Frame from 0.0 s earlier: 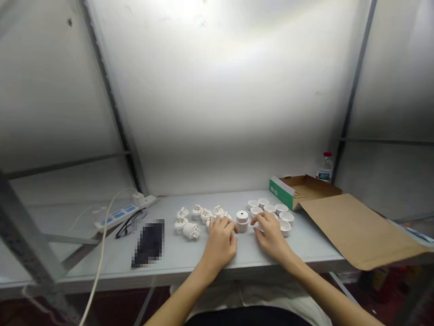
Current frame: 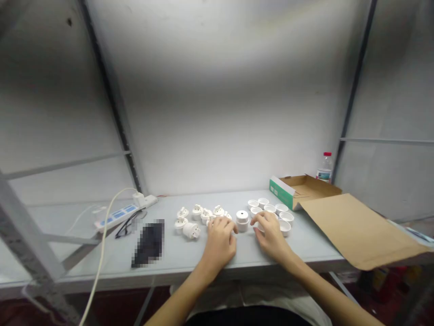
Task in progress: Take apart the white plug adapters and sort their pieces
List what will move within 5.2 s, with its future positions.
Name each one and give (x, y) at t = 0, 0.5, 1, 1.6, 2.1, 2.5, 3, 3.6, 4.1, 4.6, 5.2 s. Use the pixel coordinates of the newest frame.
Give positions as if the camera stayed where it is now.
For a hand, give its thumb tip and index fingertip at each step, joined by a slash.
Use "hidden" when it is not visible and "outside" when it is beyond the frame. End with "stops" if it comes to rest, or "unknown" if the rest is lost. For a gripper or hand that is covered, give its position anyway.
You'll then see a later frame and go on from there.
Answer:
white plug adapter body: (242, 226) (242, 226) (242, 226) (240, 226) (237, 230) (239, 235) (239, 235) (238, 236) (238, 234) (238, 236) (236, 238)
white round adapter cap: (242, 216) (242, 216) (242, 216) (240, 216) (245, 230) (248, 239) (247, 235) (246, 235) (246, 233) (247, 235) (245, 237)
left hand: (229, 238)/(238, 235) (229, 235)/(238, 234) (233, 241)/(238, 246) (231, 239)/(236, 241) (241, 244)/(243, 227) (240, 248)/(245, 227) (240, 244)/(242, 234) (238, 244)/(238, 238) (237, 245)/(239, 236) (236, 244)/(238, 237) (238, 248)/(238, 241)
right hand: (258, 228)/(252, 226) (251, 239)/(244, 236) (249, 233)/(249, 236) (246, 239)/(238, 219) (245, 238)/(239, 222) (246, 247)/(243, 237) (244, 242)/(241, 229) (247, 241)/(239, 231) (245, 239)/(242, 230) (250, 243)/(238, 232) (251, 243)/(240, 233)

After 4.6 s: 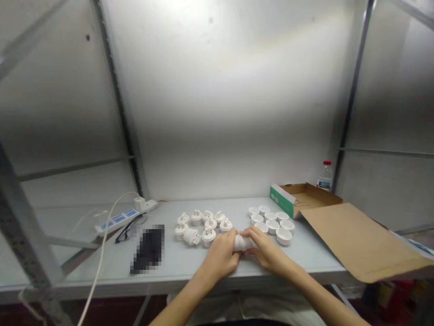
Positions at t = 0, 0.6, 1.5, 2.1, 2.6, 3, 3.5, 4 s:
white plug adapter body: (239, 243) (237, 245) (238, 243) (237, 240) (231, 239) (227, 238) (221, 237) (216, 235)
white round adapter cap: (248, 243) (246, 245) (247, 243) (247, 239) (247, 235) (251, 233) (247, 230) (248, 223)
left hand: (236, 252)/(239, 244) (238, 256)/(238, 248) (236, 255)/(242, 243) (238, 251)/(242, 238) (234, 243)/(242, 235) (228, 240)/(241, 235) (245, 253)/(251, 252) (242, 256)/(247, 244)
right hand: (251, 251)/(239, 239) (252, 251)/(241, 240) (256, 252)/(243, 244) (249, 248)/(243, 235) (250, 243)/(248, 239) (254, 238)/(249, 234) (251, 248)/(243, 245) (243, 251)/(236, 237)

